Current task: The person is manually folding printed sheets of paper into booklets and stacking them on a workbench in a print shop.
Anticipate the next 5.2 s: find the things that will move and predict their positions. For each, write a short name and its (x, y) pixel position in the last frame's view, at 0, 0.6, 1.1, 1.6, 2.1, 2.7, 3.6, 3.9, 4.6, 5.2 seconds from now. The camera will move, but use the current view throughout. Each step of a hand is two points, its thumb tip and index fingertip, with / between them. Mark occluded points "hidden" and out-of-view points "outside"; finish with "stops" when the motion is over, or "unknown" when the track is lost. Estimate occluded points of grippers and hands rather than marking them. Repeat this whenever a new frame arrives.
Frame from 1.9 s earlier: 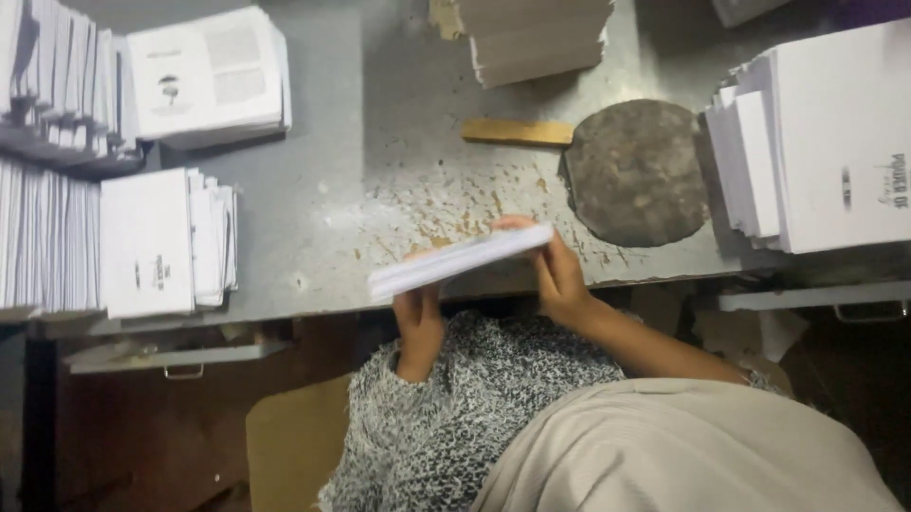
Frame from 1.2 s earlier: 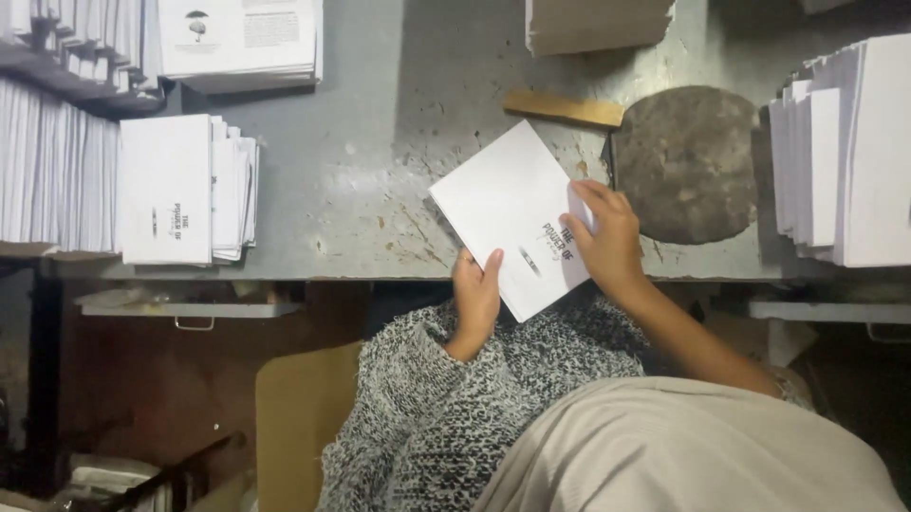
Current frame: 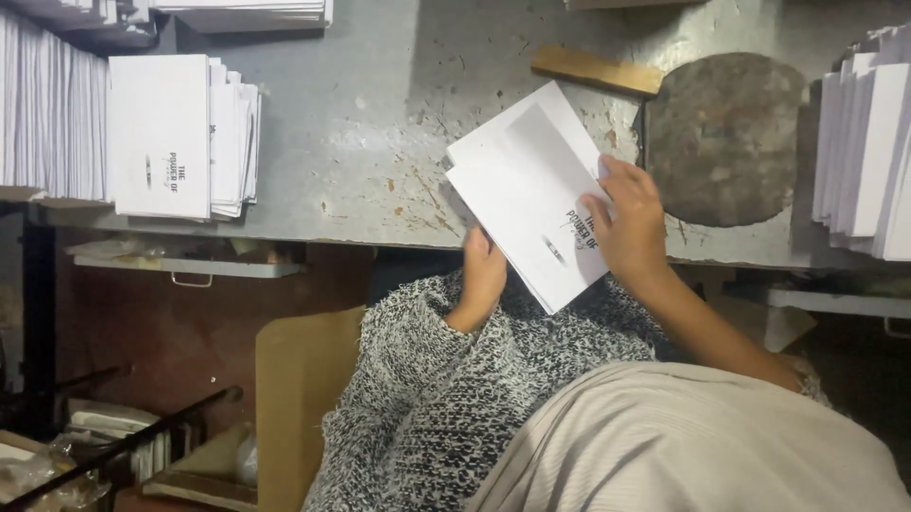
bundle of folded sheets with title page: (530, 196) (545, 188) (530, 197) (584, 159) (540, 190) (559, 159) (539, 159) (548, 224) (514, 184) (548, 183)
left hand: (505, 224)/(503, 212) (505, 215)/(506, 205) (503, 220)/(502, 213) (493, 217)/(511, 212) (506, 221)/(504, 210) (491, 217)/(497, 211) (503, 230)/(486, 218) (504, 240)/(465, 194) (484, 226)/(479, 216) (525, 228)/(498, 199)
right hand: (586, 198)/(596, 188) (702, 164)/(701, 104) (584, 198)/(600, 186) (670, 152)/(705, 98) (591, 196)/(607, 176) (620, 180)/(639, 150) (605, 179)/(612, 138) (639, 203)/(625, 155) (593, 187)/(582, 173) (600, 207)/(638, 141)

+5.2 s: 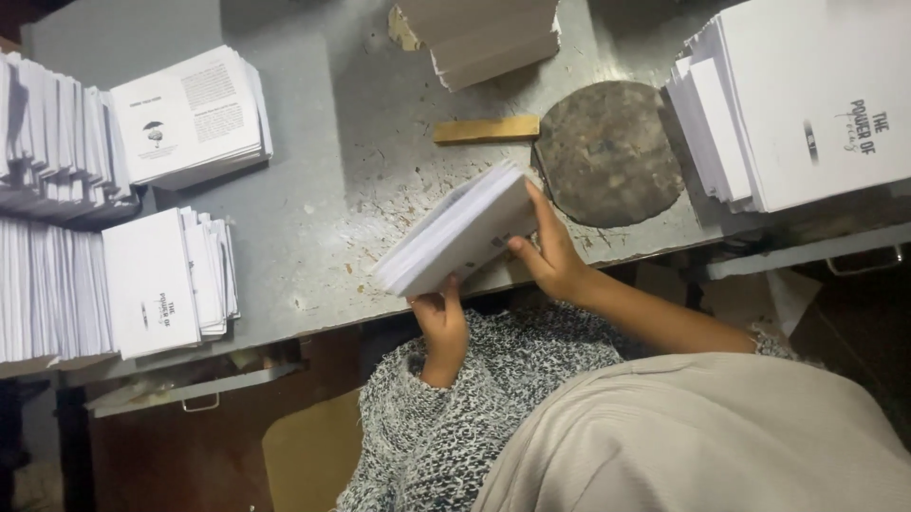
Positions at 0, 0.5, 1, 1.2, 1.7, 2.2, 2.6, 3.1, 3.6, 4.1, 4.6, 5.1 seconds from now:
bundle of folded sheets with title page: (458, 233) (456, 261) (573, 266) (611, 251) (838, 91) (863, 92) (876, 90) hidden hidden hidden hidden hidden
left hand: (460, 275)/(429, 258) (424, 304)/(362, 274) (464, 313)/(461, 266) (507, 275)/(503, 255) (679, 123)/(672, 121) (748, 109)/(716, 100) (652, 162)/(629, 194) outside (5, 418)/(34, 379) (204, 287)/(162, 286) (211, 281)/(190, 288) (210, 273)/(185, 290)
right hand: (508, 240)/(522, 179) (524, 226)/(511, 221) (611, 232)/(589, 234) (639, 223)/(616, 207) (734, 255)/(703, 256) outside/(802, 250) (645, 317)/(632, 304) outside/(279, 490) outside outside (448, 362)/(435, 370) (449, 365)/(432, 372)

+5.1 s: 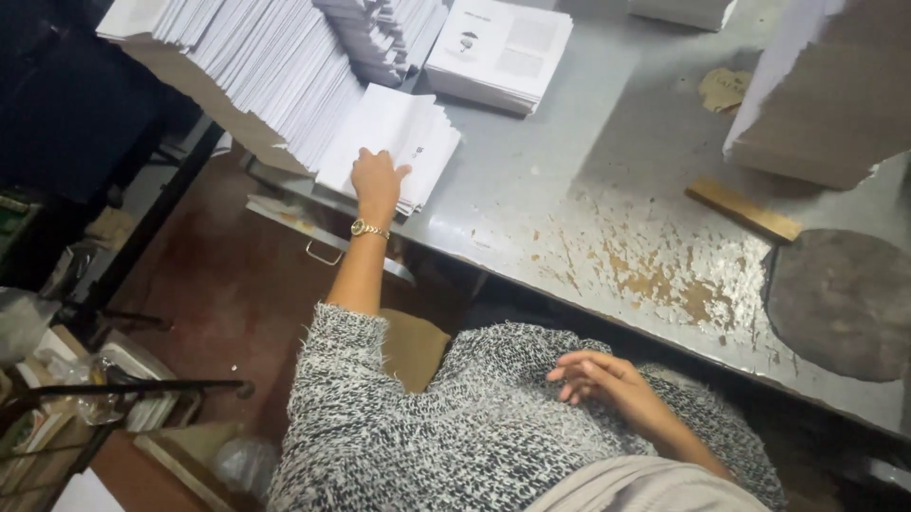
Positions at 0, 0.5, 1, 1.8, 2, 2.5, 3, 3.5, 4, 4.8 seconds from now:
bundle of folded text sheets: hidden (375, 131) (541, 209) (582, 208) (559, 179) (490, 179) stops
folded printed sheet: hidden hidden hidden hidden hidden (492, 180) (495, 183) (584, 205) (581, 203) (590, 217)
left hand: (411, 165)/(383, 165) (375, 149)/(376, 150) (490, 223)/(488, 221) (514, 229)/(511, 211) (494, 215)/(487, 196) (448, 205)/(437, 196) (455, 209)/(441, 192) (557, 259)/(573, 247) (564, 267)/(579, 257) (477, 214)/(438, 190)
right hand: (581, 368)/(557, 363) (580, 356)/(563, 350) (572, 242)/(578, 222) (595, 244)/(607, 224) (571, 246)/(600, 216) (502, 274)/(493, 243) (507, 273)/(497, 244) (612, 267)/(594, 244) (601, 262)/(581, 246) (562, 254)/(575, 224)

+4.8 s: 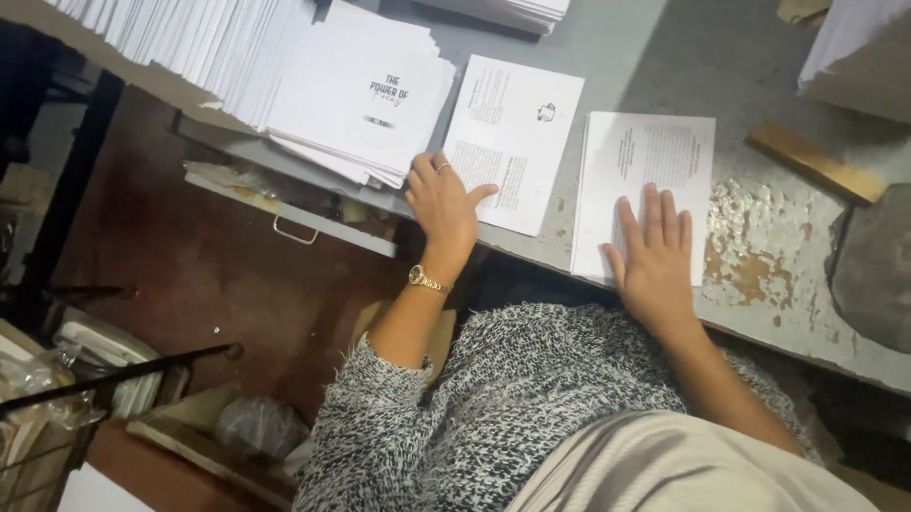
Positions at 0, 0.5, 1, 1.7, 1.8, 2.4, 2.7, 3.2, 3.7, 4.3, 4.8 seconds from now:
folded printed sheet: (643, 196) (595, 155) (595, 155) hidden hidden hidden hidden hidden hidden hidden hidden
folded printed sheet: (512, 145) (661, 202) (661, 196) (655, 202) (646, 210) (629, 289) stops
folded printed sheet: hidden (514, 151) (514, 151) (514, 151) (514, 151) (607, 151) (637, 194) (638, 191) (644, 208) (636, 211) (636, 211)
left hand: (491, 188)/(440, 158) (613, 277)/(646, 262) (608, 283)/(636, 266) (499, 196)/(441, 153) (499, 198)/(439, 163) (570, 229)/(591, 205) (612, 281)/(629, 272) (612, 270)/(617, 265) (573, 209)/(571, 176) (590, 178)/(578, 146) (587, 182)/(573, 152)
right hand: (604, 242)/(620, 201) (682, 247)/(673, 225) (703, 235)/(700, 212) (704, 230)/(729, 193) (695, 233)/(717, 200) (668, 229)/(665, 211) (699, 224)/(748, 184) (681, 223)/(754, 182) (652, 279)/(704, 221) (634, 304)/(647, 268) (634, 307)/(647, 274)

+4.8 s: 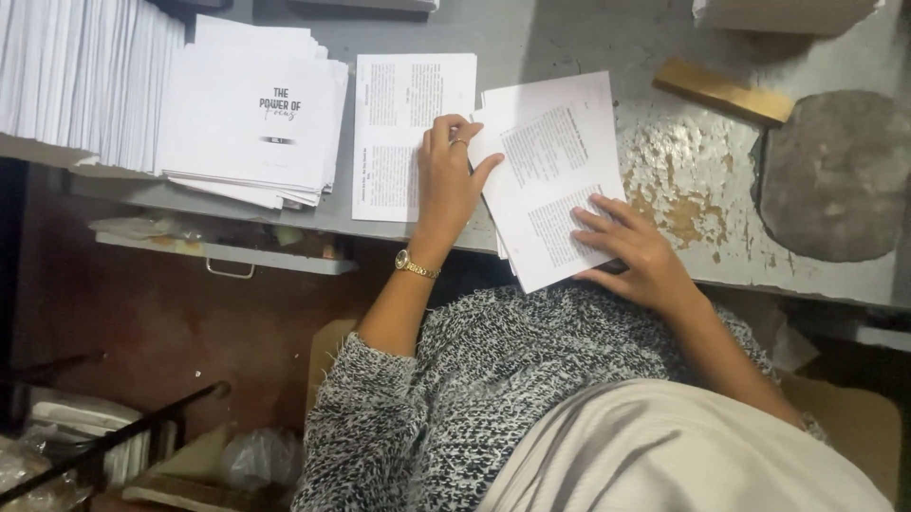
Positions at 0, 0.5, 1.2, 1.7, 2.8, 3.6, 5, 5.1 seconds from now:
folded printed sheet: (552, 178) (551, 184) (635, 148) (570, 149) (576, 190) (548, 205) (584, 231) (584, 230)
left hand: (499, 156)/(478, 129) (586, 247)/(594, 196) (648, 214)/(636, 164) (613, 197)/(600, 142) (519, 254)/(505, 236) (512, 221)/(491, 210) (510, 242)/(499, 235) (509, 243)/(499, 236)
right hand: (569, 273)/(574, 238) (579, 277)/(613, 193) (639, 210)/(653, 208) (634, 212)/(619, 189) (632, 231)/(640, 189) (614, 253)/(582, 228) (668, 250)/(672, 233) (667, 250)/(672, 236)

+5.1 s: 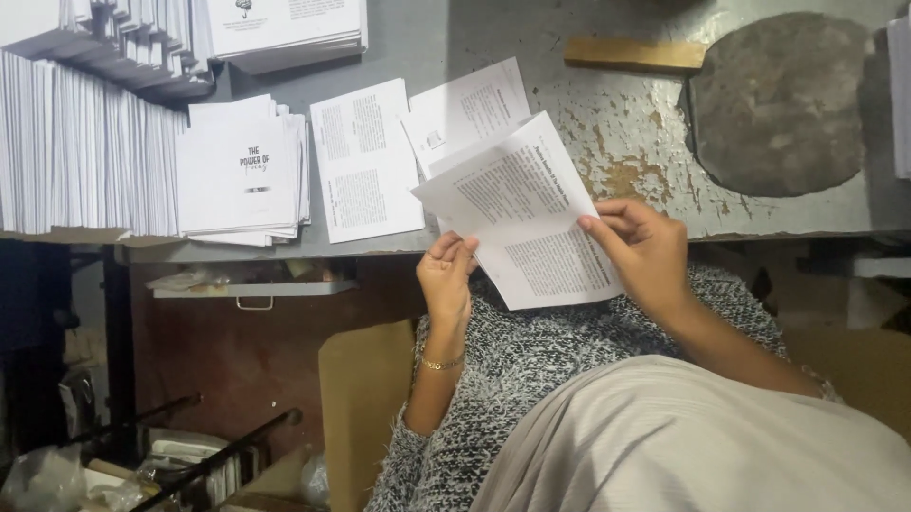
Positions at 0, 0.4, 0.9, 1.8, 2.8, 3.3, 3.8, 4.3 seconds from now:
folded printed sheet: (525, 216) (526, 224) (523, 231) (517, 170) (485, 155) stops
wooden folding block: (635, 54) (635, 54) (635, 54) (635, 54) (635, 54) (635, 54) (635, 54) (586, 113)
left hand: (469, 241)/(460, 236) (466, 242)/(458, 236) (466, 244)/(458, 237) (471, 189)/(453, 179) (443, 177)/(407, 163) (511, 165)/(523, 152) (522, 167)/(530, 146) (532, 175)/(507, 122)
right hand: (577, 220)/(582, 207) (582, 228)/(581, 219) (589, 232)/(587, 226) (573, 160)/(573, 158) (540, 139)/(543, 144) (541, 136)/(546, 138) (575, 109)/(564, 115) (574, 135)/(573, 126)

